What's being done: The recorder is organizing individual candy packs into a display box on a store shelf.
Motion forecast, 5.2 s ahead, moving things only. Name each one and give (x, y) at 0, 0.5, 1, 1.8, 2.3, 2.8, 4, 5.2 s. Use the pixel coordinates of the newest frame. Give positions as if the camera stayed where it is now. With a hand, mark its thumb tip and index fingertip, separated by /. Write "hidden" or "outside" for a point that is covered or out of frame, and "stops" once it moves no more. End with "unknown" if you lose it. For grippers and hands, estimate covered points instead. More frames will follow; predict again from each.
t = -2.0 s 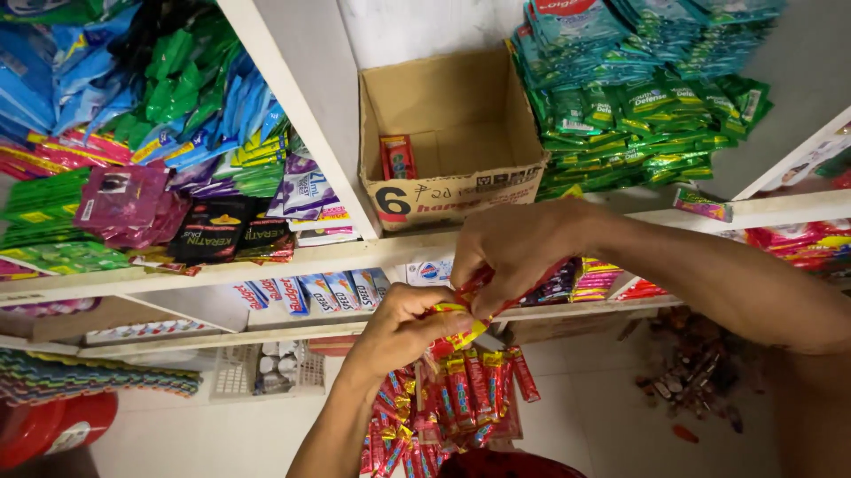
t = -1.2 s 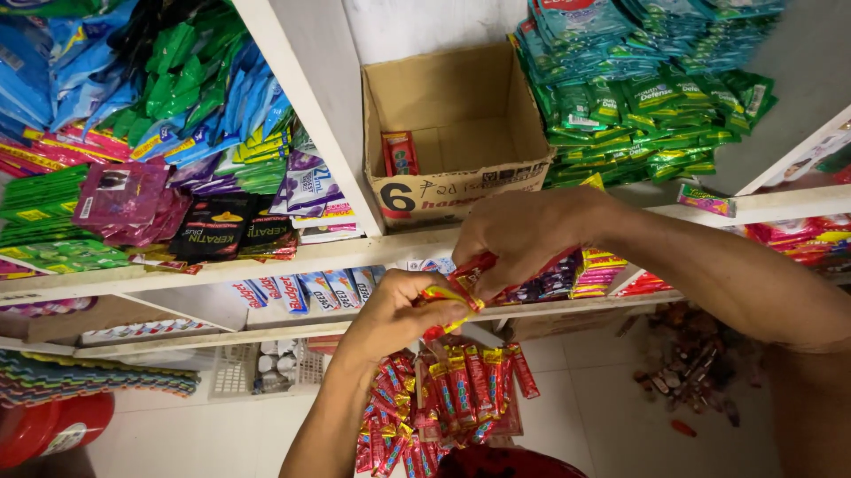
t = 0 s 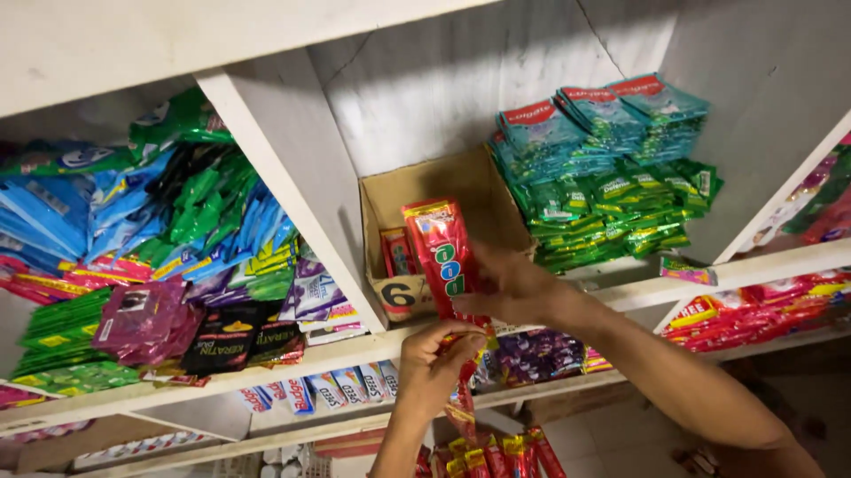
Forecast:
red Hapee sachet: (447, 263) (428, 180) (412, 250) (416, 260) stops
red Hapee sachet: hidden hidden hidden hidden hidden (441, 354) (447, 369) (546, 422)
strip of red sachets: (464, 381) (442, 369) (415, 374) (438, 370) (422, 365) (456, 384) (447, 455) (466, 477)
left hand: (478, 341)/(482, 333) (442, 317)/(443, 305) (425, 317)/(426, 305) (434, 315)/(435, 304) (429, 307)/(431, 298) (435, 314)/(430, 303) (442, 422)/(451, 422) (482, 441)/(482, 440)
right hand: (459, 302)/(446, 259) (435, 207)/(431, 179) (421, 251)/(427, 250) (427, 261)/(427, 261) (410, 243)/(407, 225) (453, 325)/(444, 283) (447, 340)/(449, 351) (547, 427)/(526, 403)

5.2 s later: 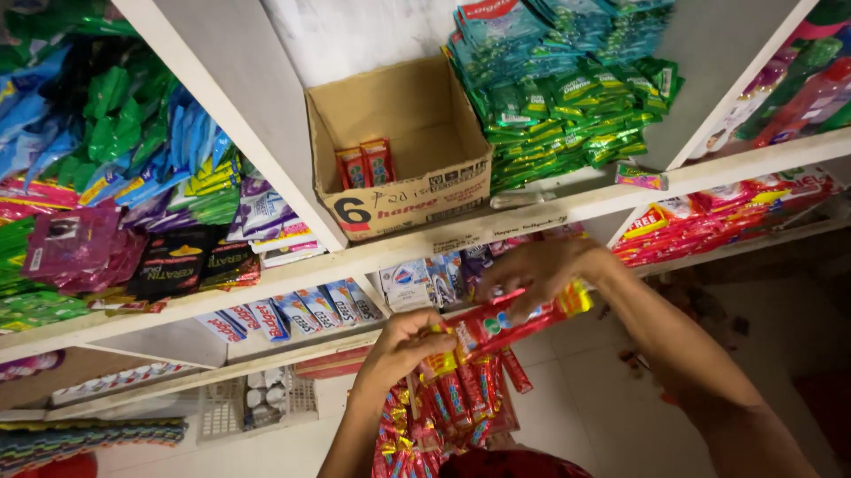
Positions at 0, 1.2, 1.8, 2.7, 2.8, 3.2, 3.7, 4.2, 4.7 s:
red Hapee sachet: (512, 319) (480, 296) (462, 285) (466, 285) (468, 286) (471, 280) (485, 302) (498, 302) (515, 292)
strip of red sachets: (436, 372) (434, 349) (416, 343) (413, 350) (414, 350) (421, 352) (428, 357) (446, 368) (447, 365)
left hand: (452, 340)/(451, 340) (427, 332)/(430, 325) (411, 311)/(416, 315) (409, 319)/(409, 320) (409, 319)/(410, 321) (412, 331)/(415, 332) (424, 329)/(429, 330) (444, 361)/(447, 350) (456, 353)/(456, 347)
right hand: (513, 322)/(493, 304) (448, 326)/(434, 318) (421, 320)/(431, 304) (423, 319)/(429, 307) (423, 317)/(429, 305) (428, 327)/(429, 319) (439, 331)/(445, 331) (455, 349)/(449, 340) (465, 346)/(471, 331)

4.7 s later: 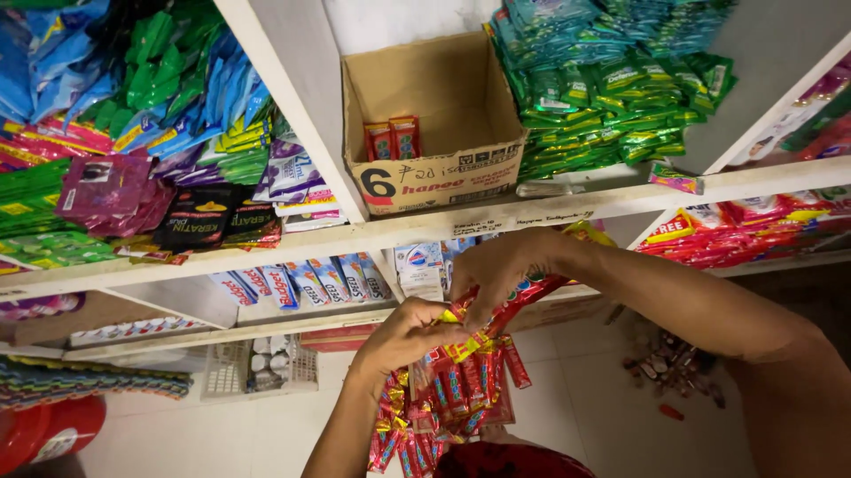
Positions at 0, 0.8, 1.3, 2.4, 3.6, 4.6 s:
open cardboard box: (431, 125) (431, 125) (431, 125) (426, 132) (412, 111) (410, 98)
red Hapee sachet: (529, 285) (543, 300) (559, 290) (568, 213) (570, 215) (571, 226)
red Hapee sachet: hidden hidden hidden (402, 278) (417, 264) (415, 260)
strip of red sachets: (455, 349) (467, 345) (443, 344) (416, 335) (439, 305) (430, 306)
left hand: (464, 339)/(465, 333) (478, 358)/(486, 344) (457, 338)/(460, 338) (386, 179)/(404, 206) (401, 206)/(402, 211) (399, 196)/(401, 196)
right hand: (475, 333)/(482, 320) (498, 346)/(476, 330) (495, 331)/(496, 319) (488, 202)/(489, 147) (489, 195)/(497, 194) (487, 191)/(488, 174)

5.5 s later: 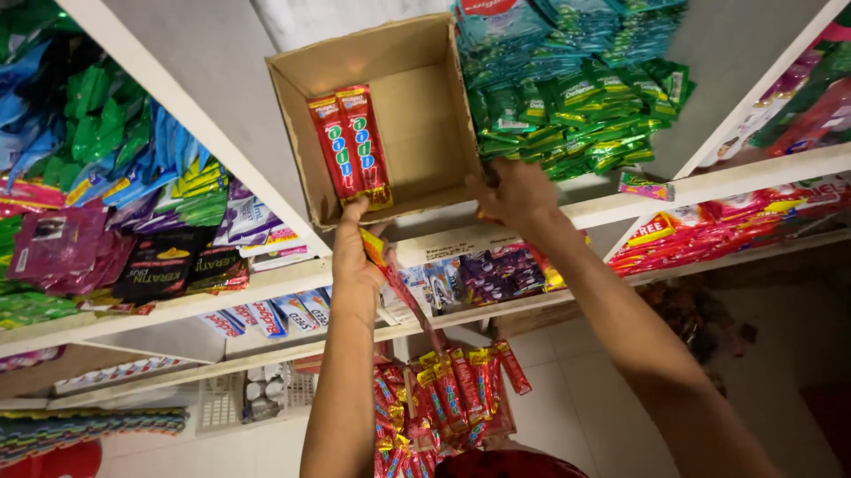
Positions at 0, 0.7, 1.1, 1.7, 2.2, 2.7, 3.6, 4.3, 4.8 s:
red Hapee sachet: (543, 260) (523, 256) (516, 239) (446, 259) (443, 249) (426, 256) (437, 249) (412, 113) (403, 130)
red Hapee sachet: (392, 275) (397, 276) (407, 302) hidden hidden hidden hidden hidden hidden
strip of red sachets: (423, 323) (429, 325) (413, 329) (438, 346) (435, 340) (426, 342) (439, 353) (429, 331) (412, 286)
left hand: (362, 202)/(368, 204) (376, 212)/(376, 216) (393, 244)/(375, 240) (450, 284)/(452, 281) (444, 276)/(447, 276) (445, 283)/(443, 274) (458, 303)/(457, 293) (426, 259)/(410, 234) (410, 231)/(390, 200)
right hand: (470, 179)/(493, 184) (478, 183)/(487, 189) (509, 162)/(510, 177) (469, 182)/(438, 191) (432, 255)/(447, 210) (436, 214)/(435, 212) (449, 186)/(451, 189) (415, 112)/(420, 103) (404, 121)/(410, 114)

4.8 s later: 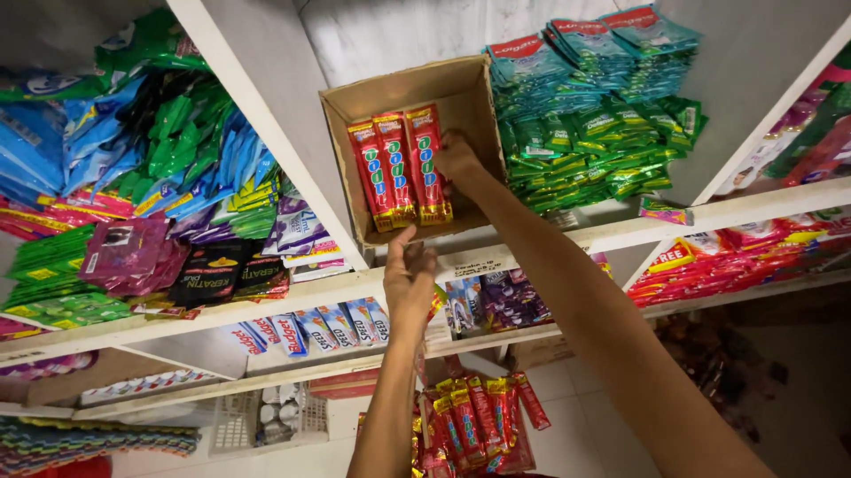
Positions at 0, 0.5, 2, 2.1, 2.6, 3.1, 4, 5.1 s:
red Hapee sachet: (427, 165) (424, 163) (422, 167) (421, 168) (418, 154) (415, 186) stops
red Hapee sachet: hidden hidden (414, 268) (414, 268) (414, 269) (418, 281) (402, 258) (439, 332)
strip of red sachets: (433, 308) (441, 332) (438, 321) (435, 320) (432, 328) (445, 342) (422, 363) (421, 395)
left hand: (433, 256)/(416, 227) (431, 264)/(418, 227) (407, 199)/(394, 192) (406, 197)/(393, 193) (405, 197)/(392, 189) (377, 203)/(377, 198) (409, 345)/(416, 338) (426, 356)/(431, 359)
right hand: (428, 157)/(433, 151) (433, 156)/(436, 152) (420, 187)/(405, 142) (417, 188)/(405, 143) (416, 199)/(414, 176) (422, 311)/(425, 284) (422, 298)/(417, 301) (442, 375)/(405, 330)

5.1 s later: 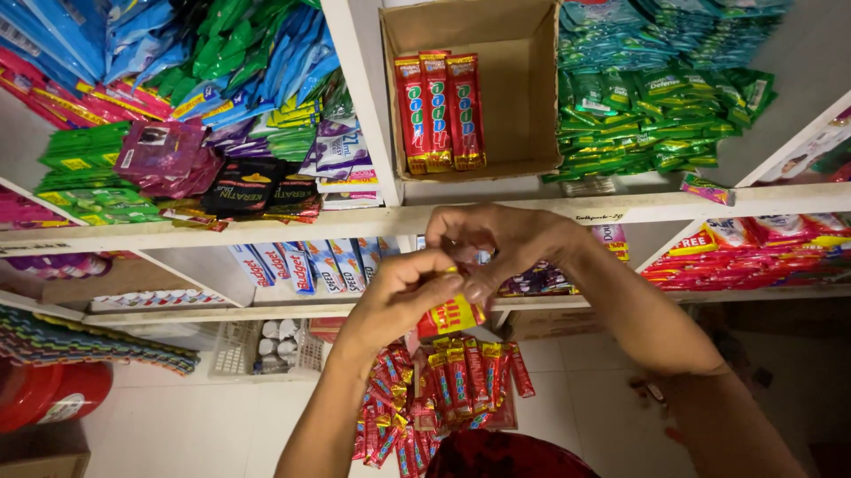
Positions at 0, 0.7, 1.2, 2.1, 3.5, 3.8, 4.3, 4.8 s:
red Hapee sachet: (472, 262) (498, 272) (507, 274) (506, 268) (492, 128) (490, 131) (493, 89) (487, 110)
strip of red sachets: (447, 317) (437, 301) (435, 299) (443, 311) (477, 259) (471, 270) (471, 249) (471, 234)
left hand: (456, 282)/(460, 287) (443, 291)/(451, 287) (447, 277)/(444, 284) (461, 300)/(462, 300) (498, 207)/(504, 191) (496, 207)/(501, 189) (476, 198)/(482, 193) (471, 182)/(476, 179)
right hand: (472, 300)/(437, 257) (469, 295)/(462, 299) (461, 289)/(467, 285) (478, 300)/(475, 294) (495, 142)/(483, 108) (491, 155)/(480, 127) (494, 98)/(498, 71) (480, 101)/(482, 105)

